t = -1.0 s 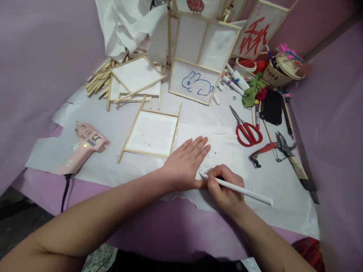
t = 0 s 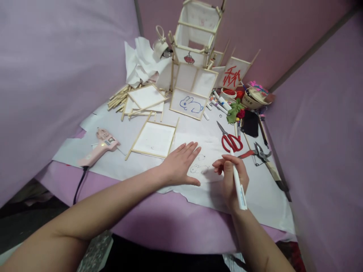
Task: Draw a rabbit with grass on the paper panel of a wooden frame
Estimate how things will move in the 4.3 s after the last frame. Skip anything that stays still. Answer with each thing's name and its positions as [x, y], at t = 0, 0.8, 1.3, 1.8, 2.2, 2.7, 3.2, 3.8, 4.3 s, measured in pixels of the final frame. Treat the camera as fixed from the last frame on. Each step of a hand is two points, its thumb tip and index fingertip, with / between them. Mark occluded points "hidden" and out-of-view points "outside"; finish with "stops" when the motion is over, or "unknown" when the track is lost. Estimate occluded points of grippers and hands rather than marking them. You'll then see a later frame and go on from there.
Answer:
white marker pen: [238, 185] [224, 168] [224, 183] [227, 177] stops
left hand: [199, 186]/[200, 149] [184, 183]/[189, 179] [187, 192]/[188, 189] [166, 174]/[170, 169] [166, 172]/[168, 167] [164, 172]/[168, 167] [163, 172]/[167, 166] [164, 173]/[170, 169] [173, 175]/[174, 167]
right hand: [227, 161]/[222, 158] [223, 162]/[223, 155] [221, 177]/[218, 173] [229, 170]/[228, 165] [225, 168]/[226, 163] stops

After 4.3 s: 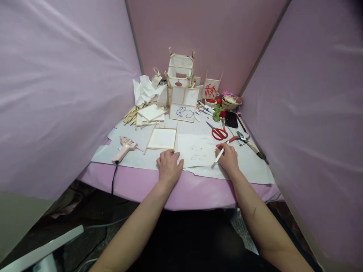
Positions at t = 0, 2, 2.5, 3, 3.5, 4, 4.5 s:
white marker pen: [219, 156] hidden [217, 147] [221, 148] [224, 149] [233, 138] [219, 144]
white paper sheet with sketches: [197, 151] [194, 155] [195, 158] [193, 157] [192, 157] [201, 138] [200, 150]
left hand: [180, 160]/[180, 155] [178, 150]/[180, 149] [179, 149]/[180, 150] [171, 146]/[170, 156] [169, 147]/[169, 157] [184, 131]/[184, 126] [186, 146]/[189, 136]
right hand: [217, 150]/[216, 148] [212, 138]/[216, 139] [206, 142]/[212, 142] [210, 139]/[215, 140] [211, 139]/[216, 141] [221, 130]/[225, 131] [216, 140]/[219, 138]

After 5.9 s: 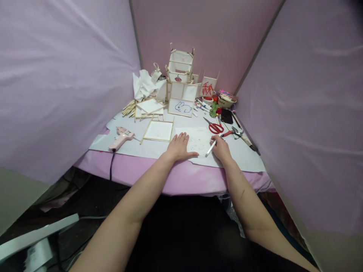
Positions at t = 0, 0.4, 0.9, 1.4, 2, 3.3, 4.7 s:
white marker pen: [211, 148] [210, 148] [212, 147] [212, 146] [212, 147] [212, 146] [217, 144]
left hand: [198, 154]/[189, 136] [197, 153]/[188, 136] [188, 139]/[186, 135] [184, 138]/[184, 134] [179, 140]/[183, 140] [182, 142]/[182, 140] [188, 148]/[188, 140]

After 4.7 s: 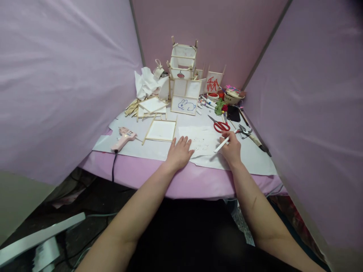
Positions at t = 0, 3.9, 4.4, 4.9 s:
white marker pen: [222, 144] [216, 149] [219, 142] [207, 143]
left hand: [191, 149]/[191, 140] [196, 152]/[203, 143] [194, 136]/[192, 133] [192, 142]/[189, 131]
right hand: [220, 140]/[219, 136] [215, 144]/[213, 141] [216, 136]/[215, 132] [201, 138]/[198, 137]

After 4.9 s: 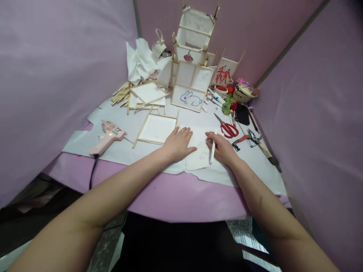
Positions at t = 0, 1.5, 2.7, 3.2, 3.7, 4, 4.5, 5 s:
white marker pen: [213, 150] [213, 134] [211, 138] stops
left hand: [196, 147]/[192, 133] [196, 148]/[188, 125] stops
right hand: [207, 143]/[203, 141] [198, 132]/[197, 131] [195, 137]/[196, 138] [197, 136]/[198, 139] [197, 135]/[198, 138] [196, 135]/[197, 138] [195, 136]/[195, 139] [195, 138]/[197, 141]

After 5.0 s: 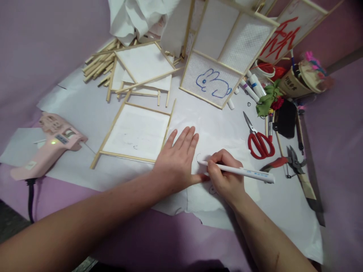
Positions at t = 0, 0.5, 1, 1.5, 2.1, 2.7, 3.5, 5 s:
white marker pen: [237, 171] [241, 169] [242, 168] [257, 169] [244, 170] [238, 172] [233, 172] [237, 173]
left hand: [208, 171]/[198, 135] [208, 175]/[197, 135] [207, 175]/[196, 135] [207, 177]/[196, 133] [209, 162]/[204, 132] [203, 159]/[202, 130] [198, 159]/[202, 130] [203, 161]/[203, 130]
right hand: [210, 162]/[212, 169] [214, 162]/[217, 169] [216, 159]/[219, 166] [228, 156]/[230, 164] [219, 159]/[220, 161] [215, 158]/[213, 162] [214, 159]/[213, 164] [217, 160]/[217, 166]

